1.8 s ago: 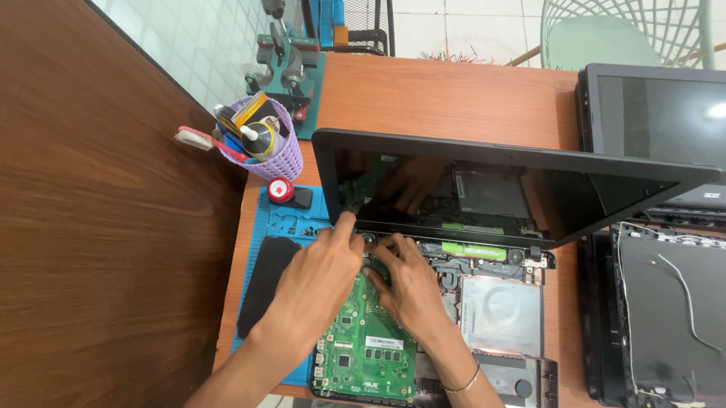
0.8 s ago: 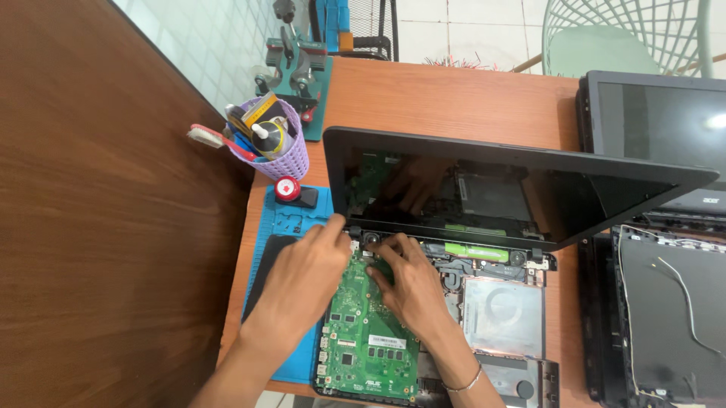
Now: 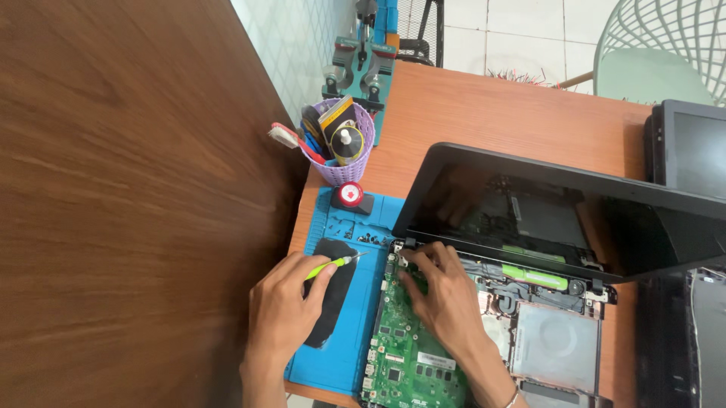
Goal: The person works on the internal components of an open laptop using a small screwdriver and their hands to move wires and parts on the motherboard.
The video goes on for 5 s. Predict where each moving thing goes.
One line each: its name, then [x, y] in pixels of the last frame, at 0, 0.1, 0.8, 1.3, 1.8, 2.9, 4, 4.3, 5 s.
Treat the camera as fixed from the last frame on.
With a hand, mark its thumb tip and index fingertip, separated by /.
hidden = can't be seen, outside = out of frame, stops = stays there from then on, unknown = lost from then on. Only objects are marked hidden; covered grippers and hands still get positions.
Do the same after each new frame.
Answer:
small lime-green screwdriver: [328, 266] [326, 264] [340, 248] [334, 251] [347, 274] [378, 284] hidden hidden [407, 281]
left hand: [331, 268]/[324, 262] [329, 265]/[323, 260] [342, 249]/[338, 245] [335, 251]/[331, 247] [347, 271]/[339, 269] [383, 288]/[370, 280] [399, 266]/[383, 265] [401, 267]/[386, 265] [412, 285]/[395, 283]
right hand: [403, 276]/[404, 256] [402, 272]/[405, 253] [402, 266]/[402, 250] [398, 268]/[402, 250] [393, 276]/[394, 260] [411, 292]/[418, 266] [419, 294]/[420, 270] [421, 293]/[422, 268] [422, 287]/[424, 277]

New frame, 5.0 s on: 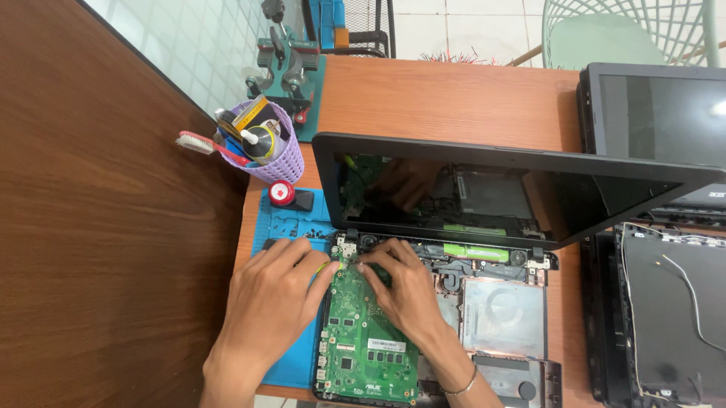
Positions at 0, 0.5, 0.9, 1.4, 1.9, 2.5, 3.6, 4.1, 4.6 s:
left hand: [334, 268]/[318, 269] [335, 270]/[323, 269] [332, 269]/[319, 268] [331, 267]/[318, 268] [326, 251]/[312, 250] [329, 248]/[315, 247] [339, 250]/[320, 244] [330, 260]/[334, 241] [332, 257]/[332, 243]

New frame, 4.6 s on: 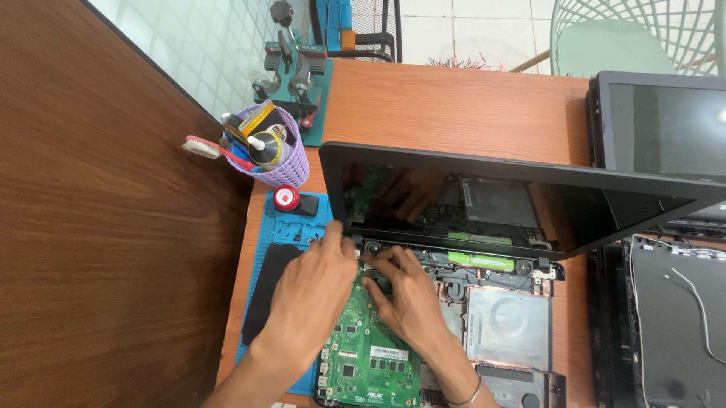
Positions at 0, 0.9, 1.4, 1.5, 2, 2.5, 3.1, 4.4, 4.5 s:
small lime-green screwdriver: hidden hidden hidden hidden [299, 256] [269, 261] [285, 248] [294, 274] [296, 275]
left hand: [336, 265]/[336, 250] [333, 266]/[336, 254] [331, 267]/[336, 254] [331, 270]/[338, 255] [304, 259]/[290, 263] [268, 261]/[265, 261] [286, 249]/[281, 251] [289, 272]/[281, 274] [291, 274]/[283, 276]
right hand: [365, 282]/[366, 261] [366, 283]/[366, 262] [367, 282]/[367, 262] [367, 283]/[367, 262] [361, 283]/[363, 261] [350, 278]/[351, 257] [350, 273]/[350, 252] [341, 277]/[346, 260] [344, 278]/[346, 264]

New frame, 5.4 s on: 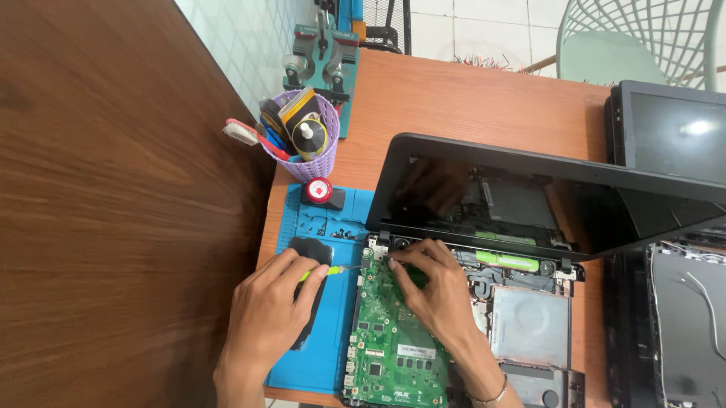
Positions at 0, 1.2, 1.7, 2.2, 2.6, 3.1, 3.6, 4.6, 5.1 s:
small lime-green screwdriver: [322, 272] [289, 241] [291, 242] [273, 239] [278, 240] [304, 268] [340, 290] [378, 300] [374, 283]
left hand: [322, 271]/[315, 272] [287, 238]/[284, 240] [288, 239]/[287, 239] [269, 241]/[268, 240] [277, 239]/[275, 240] [296, 263]/[293, 265] [332, 285]/[328, 285] [376, 300]/[366, 298] [390, 283]/[371, 285]
right hand: [394, 267]/[392, 256] [352, 231]/[351, 220] [346, 232]/[346, 224] [350, 240]/[353, 223] [347, 242]/[351, 227] [355, 264]/[354, 242] [385, 279]/[385, 267] [408, 294]/[410, 283] [416, 287]/[419, 267]

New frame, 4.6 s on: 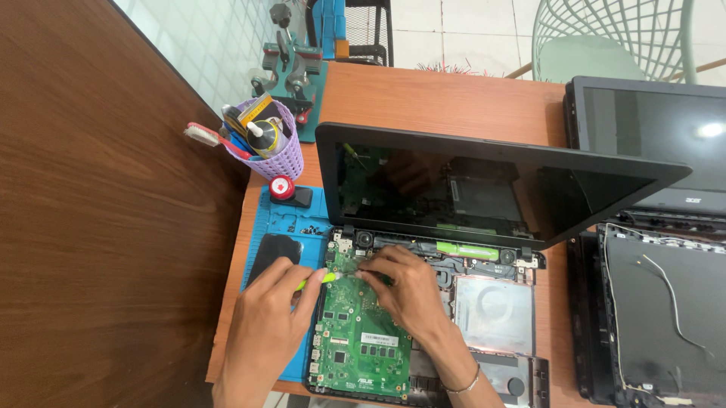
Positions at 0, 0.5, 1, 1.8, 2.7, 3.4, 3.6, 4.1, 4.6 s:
small lime-green screwdriver: [323, 279] [319, 263] hidden hidden [332, 241] [261, 254] [254, 255] [246, 246] [237, 247]
left hand: [321, 278]/[313, 278] [333, 262]/[317, 265] [335, 241]/[320, 244] [331, 246]/[337, 238] [332, 247]/[328, 238] [254, 263]/[251, 254] [247, 264]/[246, 251] [241, 253]/[241, 242] [237, 252]/[235, 242]
right hand: [361, 277]/[363, 266] [370, 270]/[371, 251] [373, 274]/[370, 257] [373, 273]/[367, 257] [373, 274]/[366, 252] [334, 263]/[334, 248] [312, 258]/[311, 239] [302, 251]/[288, 220] [301, 249]/[290, 217]

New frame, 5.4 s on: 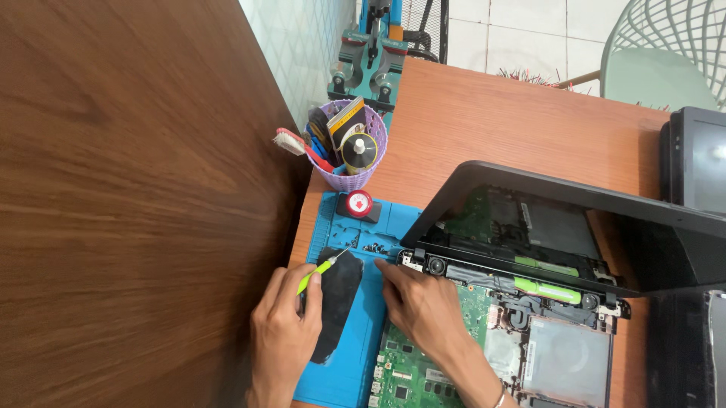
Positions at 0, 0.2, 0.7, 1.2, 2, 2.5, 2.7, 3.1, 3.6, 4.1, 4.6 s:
small lime-green screwdriver: [319, 271] [326, 270] [335, 267] [340, 269] [344, 266] [343, 268] [343, 268] [339, 270] [334, 267] stops
left hand: [317, 277]/[311, 267] [326, 277]/[320, 264] [332, 274]/[328, 262] [338, 274]/[333, 264] [342, 273]/[338, 262] [341, 276]/[337, 263] [339, 278]/[337, 262] [335, 279]/[333, 265] [330, 275]/[326, 262] [332, 277]/[329, 262] [325, 277]/[322, 264]
right hand: [389, 287]/[380, 261] [394, 288]/[387, 270] [397, 285]/[391, 270] [396, 291]/[392, 279] [398, 293]/[395, 279] [398, 293]/[393, 279] [395, 292]/[391, 275] [386, 279]/[382, 258] [383, 278]/[379, 250] [382, 282]/[373, 245] [383, 287]/[376, 257]

